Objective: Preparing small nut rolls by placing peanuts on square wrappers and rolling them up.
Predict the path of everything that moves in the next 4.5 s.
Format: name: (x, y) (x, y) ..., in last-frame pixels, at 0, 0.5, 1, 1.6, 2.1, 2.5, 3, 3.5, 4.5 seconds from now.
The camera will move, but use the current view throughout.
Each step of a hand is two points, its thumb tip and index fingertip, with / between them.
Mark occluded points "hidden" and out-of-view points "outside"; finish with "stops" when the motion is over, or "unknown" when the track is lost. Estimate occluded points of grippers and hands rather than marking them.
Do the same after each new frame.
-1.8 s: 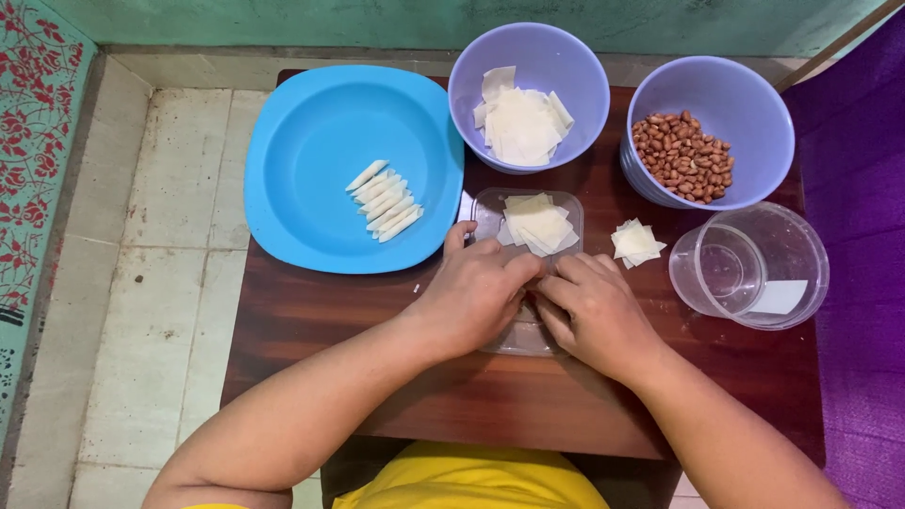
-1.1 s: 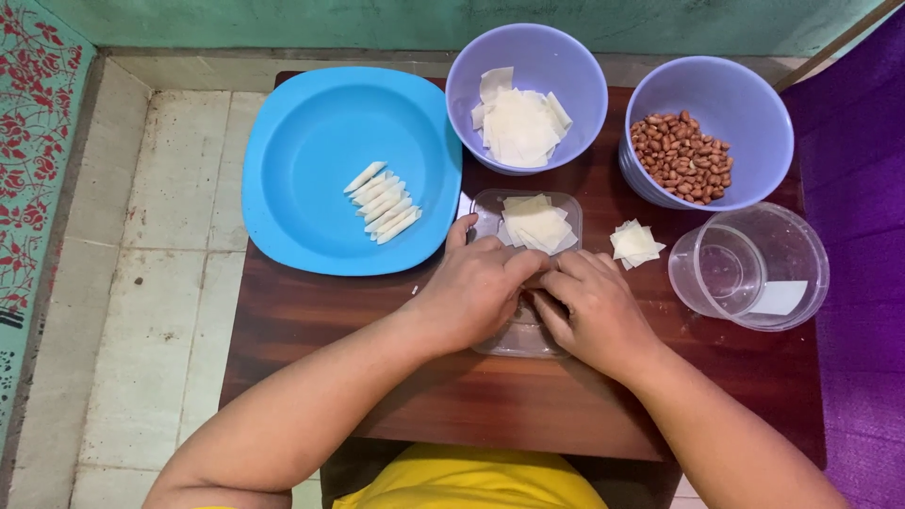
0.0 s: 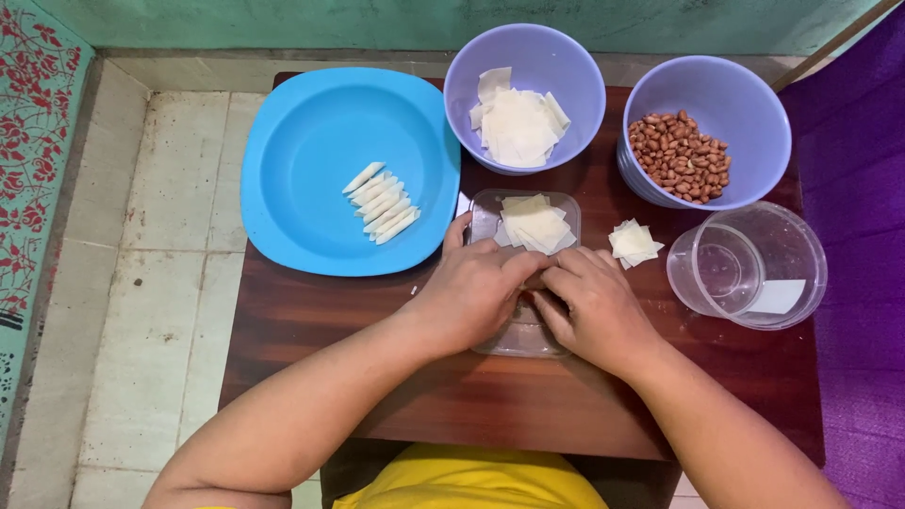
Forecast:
small white rolled wrapper: hidden (533, 281) (554, 299) (567, 282) (551, 269) (413, 172) (359, 164) (366, 169) (366, 167)
left hand: (518, 283)/(542, 260) (526, 288)/(546, 239) (532, 308)/(548, 240) (546, 293)/(560, 287) (534, 277)/(541, 265) (403, 175)/(411, 169) (345, 170)/(353, 164) (353, 169)/(362, 166) (346, 167)/(361, 158)
right hand: (532, 292)/(545, 291) (536, 298)/(537, 263) (536, 314)/(536, 296) (544, 294)/(546, 289) (569, 277)/(544, 270) (564, 287)/(546, 263) (553, 295)/(542, 279) (547, 296)/(539, 284) (561, 255)/(554, 249)

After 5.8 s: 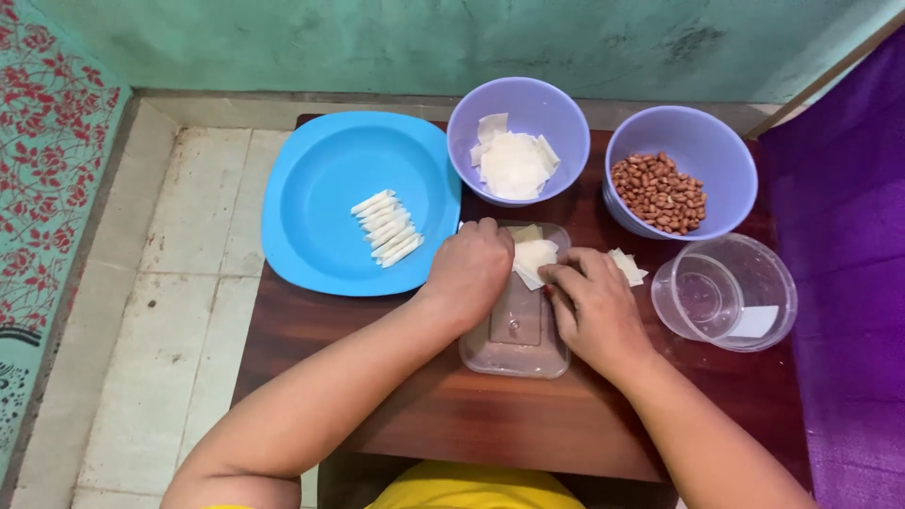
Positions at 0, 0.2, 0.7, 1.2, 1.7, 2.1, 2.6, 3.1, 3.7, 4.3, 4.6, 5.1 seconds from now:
thin white square wrapper: hidden hidden hidden (524, 298) (509, 315) (517, 310) (517, 310) (517, 310) (517, 310) (516, 310) (515, 303) (517, 302)
pinch of red-brown peanuts: hidden hidden hidden hidden hidden hidden hidden hidden (631, 173) (540, 323) hidden hidden
left hand: (493, 251)/(495, 248) (497, 247)/(492, 250) (497, 241)/(493, 246) (499, 293)/(500, 297) (476, 312)/(468, 313) (494, 332)/(488, 337) (491, 328)/(506, 329) (502, 338)/(506, 330) (513, 345)/(510, 327) (512, 341)/(498, 325) (509, 345)/(502, 328) (504, 343)/(503, 326)
right hand: (549, 289)/(544, 276) (541, 297)/(532, 280) (537, 295)/(534, 281) (548, 295)/(536, 280) (538, 306)/(522, 303) (662, 322)/(629, 287) (671, 190)/(663, 182) (675, 189)/(663, 180) (635, 183)/(626, 177) (546, 331)/(542, 325) (528, 336)/(528, 333) (528, 331)/(528, 331)

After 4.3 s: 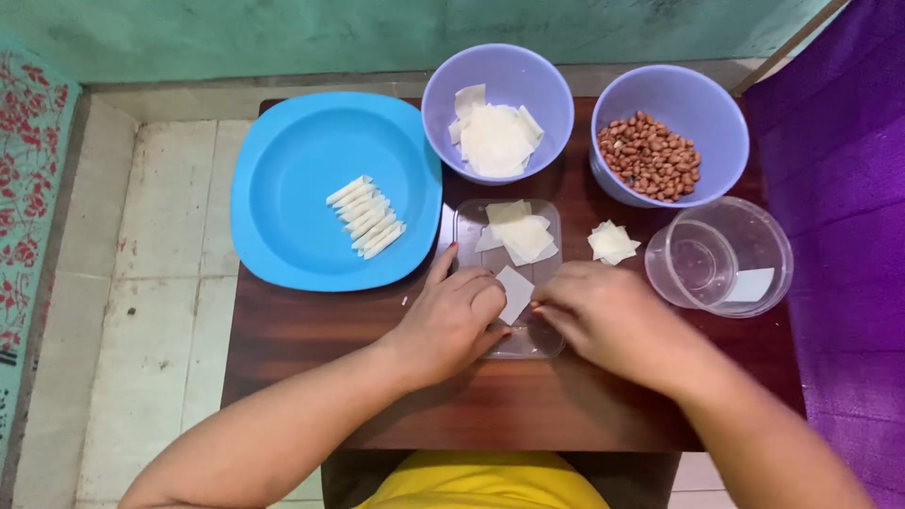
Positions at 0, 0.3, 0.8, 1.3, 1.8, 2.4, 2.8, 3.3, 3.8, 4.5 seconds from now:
left hand: (509, 326)/(494, 311) (506, 330)/(498, 313) (501, 328)/(499, 311) (501, 317)/(506, 311) (507, 315)/(510, 313) (504, 305)/(507, 308) (502, 310)/(508, 312) (506, 317)/(512, 315) (509, 315)/(515, 311) (501, 318)/(509, 316)
right hand: (544, 314)/(539, 308) (525, 319)/(525, 316) (525, 314)/(525, 314) (519, 313)/(517, 306) (523, 305)/(516, 307) (527, 316)/(534, 314) (519, 316)/(520, 313) (520, 318)/(527, 316) (521, 328)/(528, 317) (514, 321)/(522, 317)

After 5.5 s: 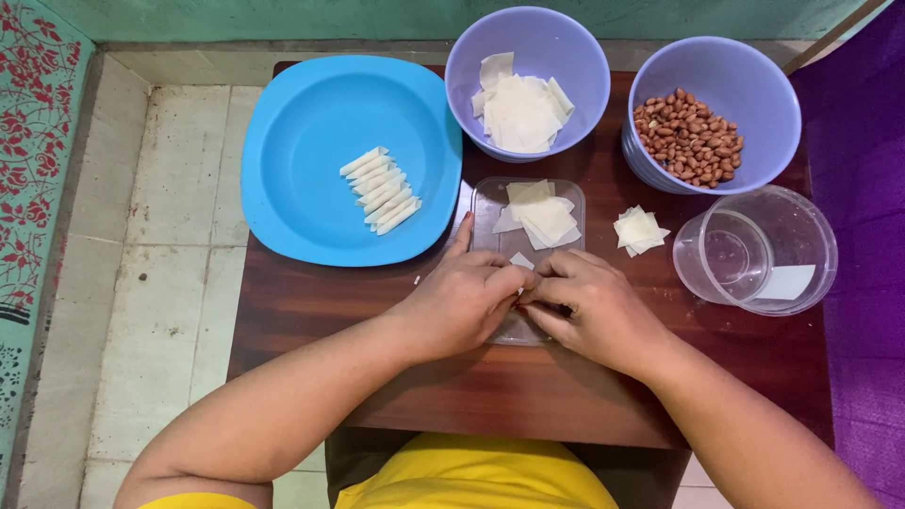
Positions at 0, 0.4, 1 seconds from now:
right hand: (527, 307)/(535, 307) (524, 304)/(533, 301) (526, 301)/(524, 292)

